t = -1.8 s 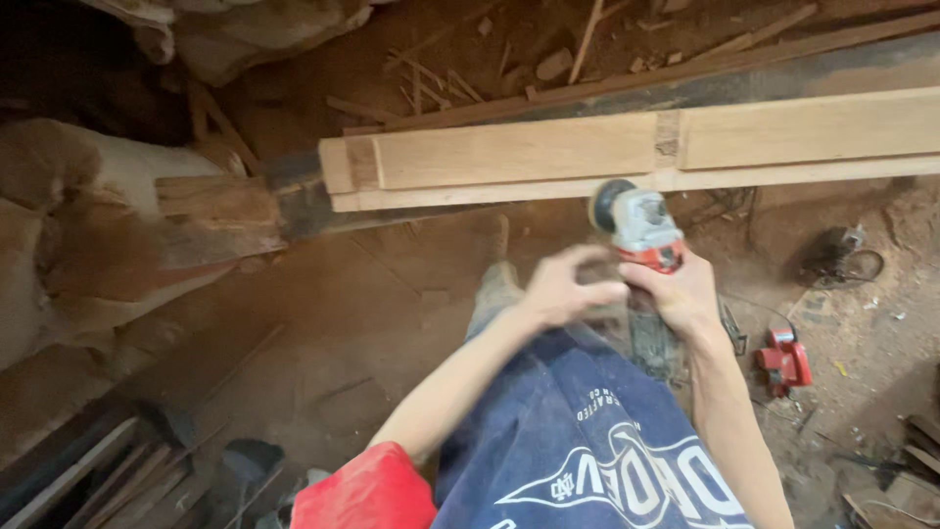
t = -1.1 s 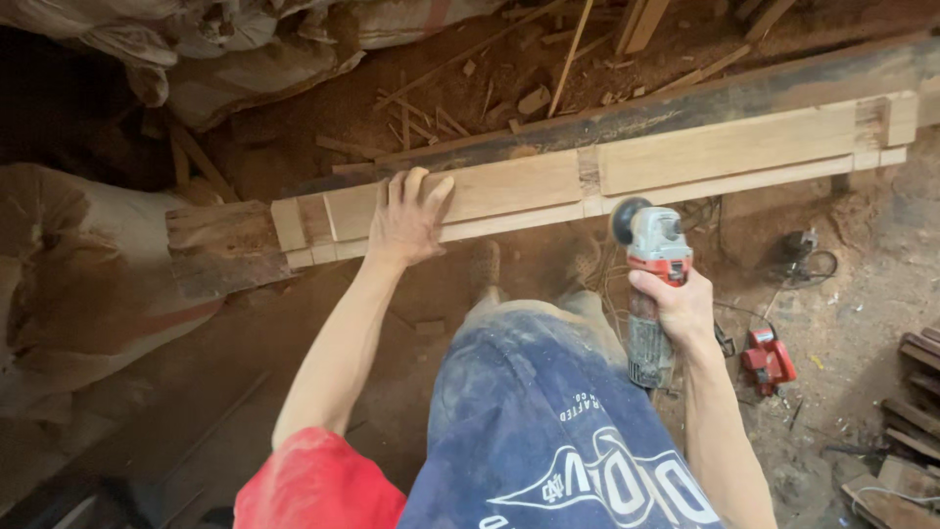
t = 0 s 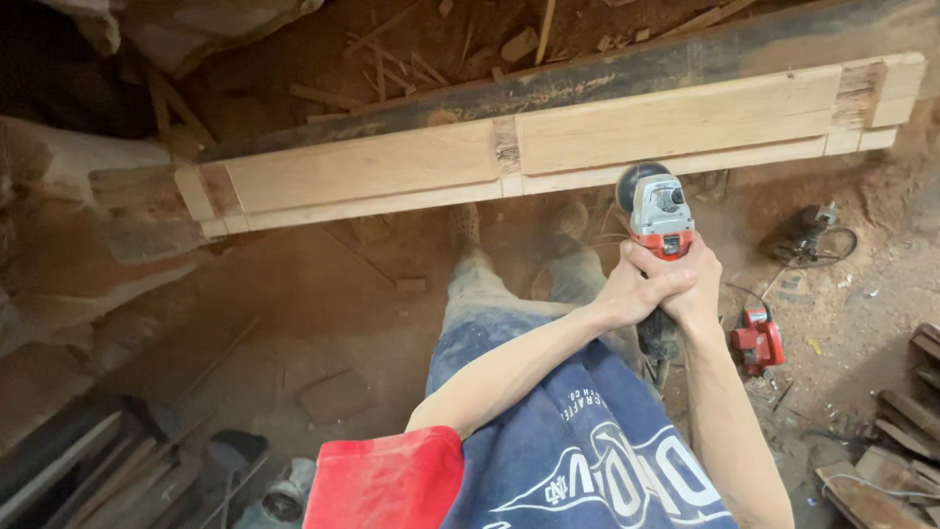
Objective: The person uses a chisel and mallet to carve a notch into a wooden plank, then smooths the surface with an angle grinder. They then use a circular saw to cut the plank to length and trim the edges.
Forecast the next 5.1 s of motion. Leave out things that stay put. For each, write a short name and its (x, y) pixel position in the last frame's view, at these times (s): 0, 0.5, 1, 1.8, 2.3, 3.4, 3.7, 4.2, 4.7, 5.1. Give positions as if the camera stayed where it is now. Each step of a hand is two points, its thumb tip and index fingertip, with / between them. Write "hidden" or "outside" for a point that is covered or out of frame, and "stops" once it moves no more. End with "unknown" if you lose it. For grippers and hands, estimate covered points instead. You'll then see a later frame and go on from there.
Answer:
red and silver angle grinder: (662, 247) (507, 259) (545, 284) (489, 270) (464, 254) (355, 276) (440, 264) (396, 263) (618, 222) (790, 186)
light notched wooden plank: (508, 154) (508, 154) (553, 152) (495, 141) stops
left hand: (685, 277)/(679, 244) (503, 309)/(500, 267) (438, 226)/(448, 150) (391, 226)/(345, 156) (478, 292)/(477, 247) (368, 297)/(369, 264) (440, 293)/(450, 256) (409, 288)/(413, 252) (643, 248)/(639, 215) (831, 207)/(824, 186)
right hand: (630, 248)/(668, 242) (480, 275)/(517, 254) (523, 283)/(545, 272) (458, 280)/(496, 259) (437, 268)/(484, 247) (339, 299)/(381, 263) (413, 274)/(454, 255) (373, 285)/(424, 254) (591, 237)/(633, 221) (748, 193)/(779, 190)

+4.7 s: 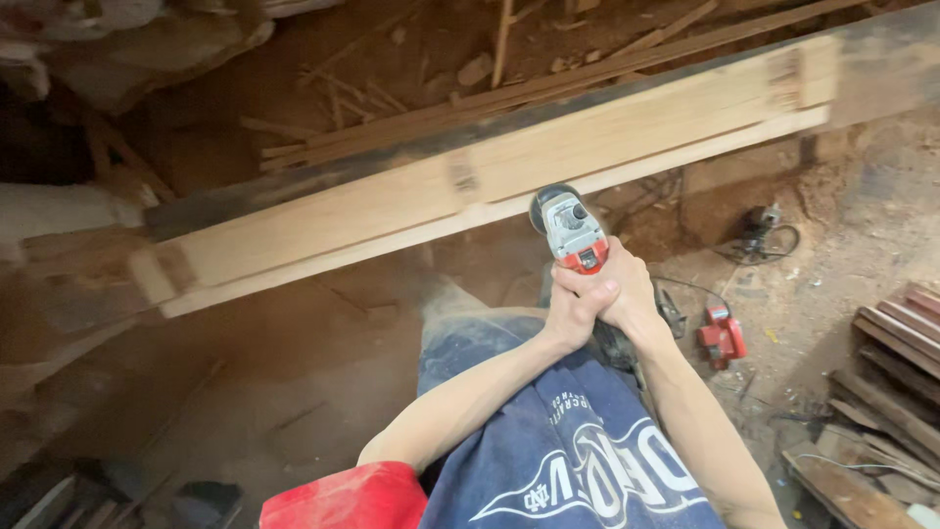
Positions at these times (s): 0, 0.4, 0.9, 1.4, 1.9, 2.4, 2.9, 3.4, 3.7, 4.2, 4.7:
red and silver angle grinder: (585, 257) (738, 216) (524, 262) (603, 247) (793, 204) (777, 207) (671, 236) (841, 203) (798, 210) (548, 261) (574, 254)
left hand: (610, 285)/(604, 250) (775, 238)/(766, 216) (560, 289)/(538, 251) (640, 271)/(619, 236) (848, 226)/(820, 192) (821, 234)/(797, 202) (714, 263)/(691, 223) (898, 222)/(868, 197) (846, 230)/(819, 197) (583, 277)/(559, 243) (603, 276)/(590, 241)
right hand: (560, 273)/(598, 253) (701, 224)/(727, 217) (512, 291)/(549, 252) (581, 269)/(622, 240) (753, 221)/(788, 206) (738, 220)/(768, 204) (647, 257)/(684, 231) (795, 217)/(817, 209) (757, 221)/(784, 205) (538, 286)/(568, 246) (553, 278)/(593, 245)

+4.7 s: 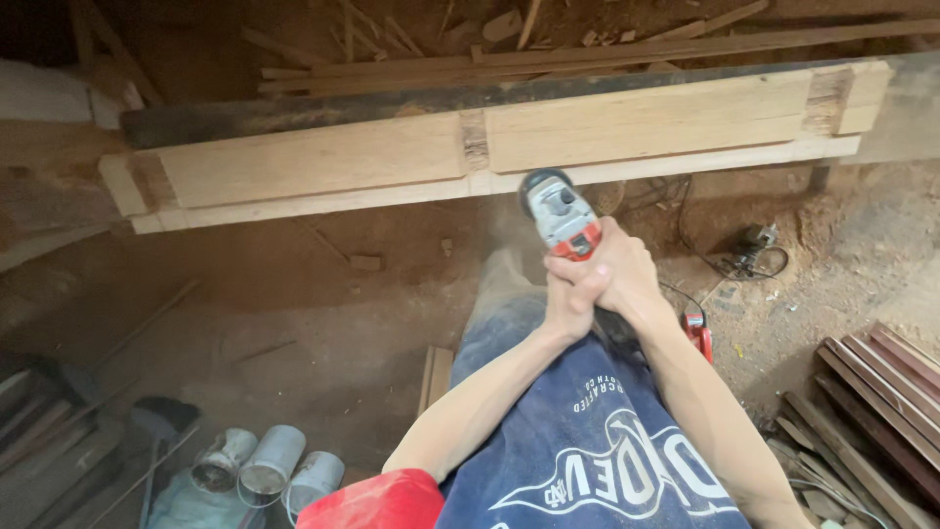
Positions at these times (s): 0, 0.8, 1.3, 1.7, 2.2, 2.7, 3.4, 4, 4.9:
red and silver angle grinder: (576, 242) (788, 229) (717, 231) (584, 238) (783, 226) (763, 234) (613, 248) (791, 238) (385, 262)
left hand: (602, 271)/(595, 233) (837, 260)/(821, 232) (757, 263)/(740, 223) (617, 273)/(597, 224) (823, 260)/(808, 223) (795, 270)/(783, 231) (639, 282)/(637, 241) (824, 274)/(797, 243) (396, 292)/(390, 249)
right hand: (550, 264)/(596, 237) (746, 241)/(787, 231) (683, 247)/(725, 224) (560, 259)/(609, 227) (743, 236)/(788, 222) (724, 239)/(766, 225) (586, 263)/(631, 239) (757, 234)/(789, 225) (366, 284)/(414, 250)

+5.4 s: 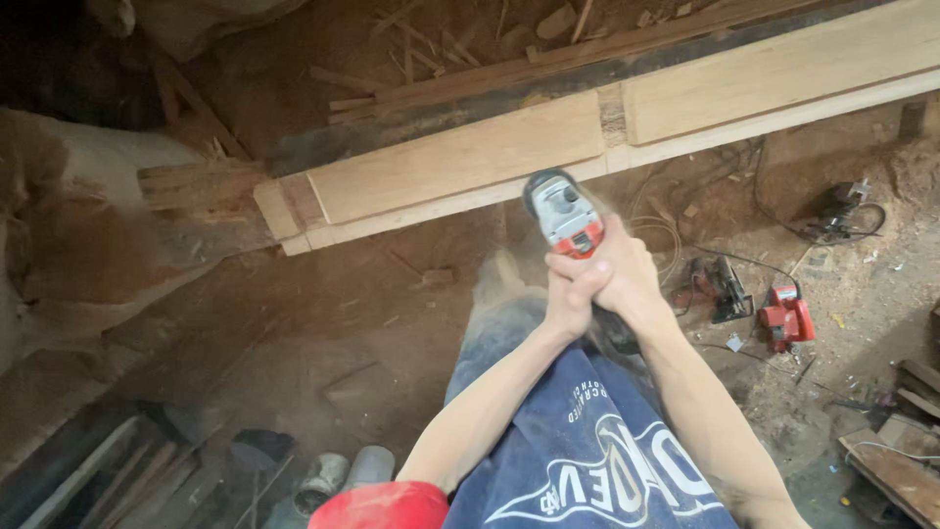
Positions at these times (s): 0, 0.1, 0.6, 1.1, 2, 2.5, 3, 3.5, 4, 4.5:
red and silver angle grinder: (577, 241) (598, 236) (592, 240) (356, 292) (359, 296) (342, 300) (446, 278) (391, 284) (625, 233) (759, 197)
left hand: (602, 269)/(597, 233) (622, 264)/(614, 230) (613, 269)/(612, 239) (373, 314)/(374, 275) (368, 319)/(372, 281) (349, 324)/(351, 280) (450, 307)/(458, 272) (405, 314)/(406, 269) (650, 260)/(643, 222) (798, 227)/(785, 197)
right hand: (551, 262)/(602, 224) (570, 257)/(622, 218) (560, 254)/(606, 232) (341, 318)/(385, 273) (346, 316)/(392, 282) (330, 321)/(373, 281) (419, 290)/(469, 268) (372, 308)/(419, 263) (600, 246)/(643, 222) (723, 216)/(764, 188)

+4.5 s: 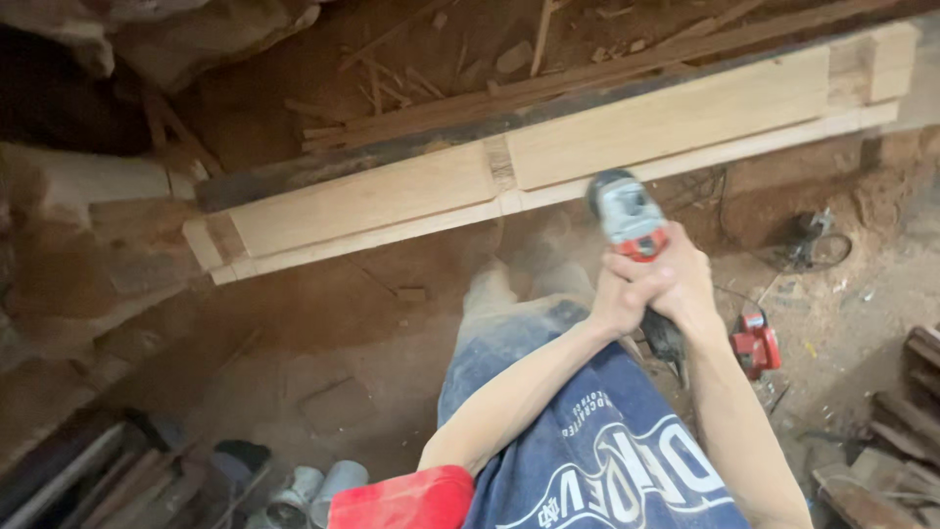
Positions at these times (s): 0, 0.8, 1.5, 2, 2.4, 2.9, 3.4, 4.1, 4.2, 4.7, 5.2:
red and silver angle grinder: (642, 244) (613, 251) (808, 214) (601, 204) (761, 157) (641, 176) (573, 187) (826, 139) (839, 143) (653, 201) (579, 214)
left hand: (664, 275)/(663, 245) (639, 280)/(633, 245) (717, 236)/(695, 209) (483, 161)/(458, 132) (484, 156)/(462, 132) (481, 161)/(467, 136) (491, 163)/(468, 136) (489, 153)/(465, 130) (488, 151)/(466, 129) (479, 158)/(468, 130) (483, 161)/(468, 131)
right hand: (611, 261)/(657, 234) (587, 268)/(633, 237) (780, 210)/(791, 188) (578, 226)/(617, 193) (724, 168)/(740, 149) (609, 187)/(639, 165) (544, 202)/(583, 171) (793, 147)/(811, 129) (802, 144)/(811, 128) (615, 208)/(657, 186) (551, 227)/(592, 195)

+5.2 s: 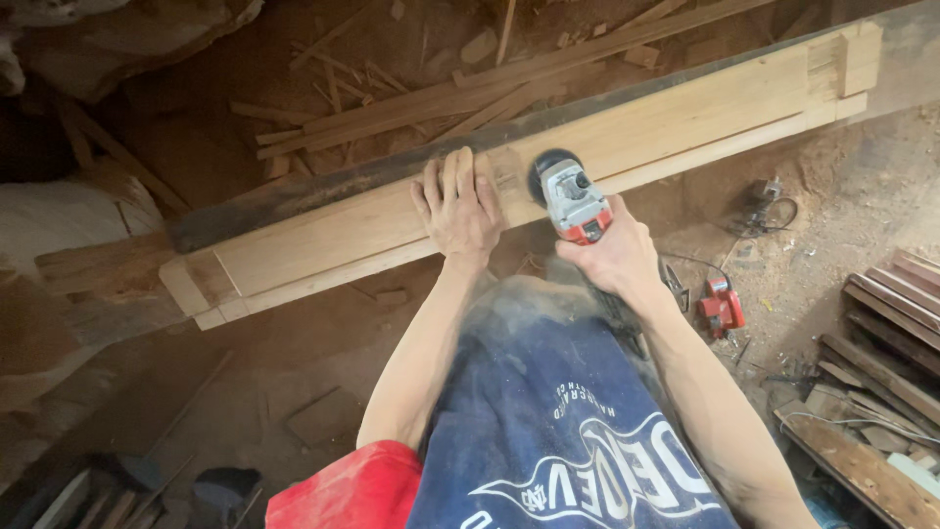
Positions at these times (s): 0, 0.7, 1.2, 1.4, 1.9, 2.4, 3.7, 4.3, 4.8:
red and silver angle grinder: (586, 228) (821, 154) (637, 199) (741, 171) (440, 256) (371, 282) (276, 289) (449, 249) (483, 227)
light notched wooden plank: (507, 185) (497, 183) (502, 190) (504, 183) (490, 196) (474, 189) (400, 224) (483, 183) (498, 169)
left hand: (482, 178)/(465, 149) (483, 169)/(465, 146) (481, 173)/(467, 150) (482, 172)/(469, 151) (265, 250)/(236, 234) (199, 258)/(172, 244) (203, 254)/(179, 239) stops
right hand: (561, 245)/(595, 207) (789, 164)/(815, 143) (629, 215)/(658, 169) (699, 181)/(709, 146) (415, 282)/(451, 238) (348, 304)/(384, 256) (249, 309)/(278, 263) (417, 263)/(448, 230) (459, 240)/(473, 218)

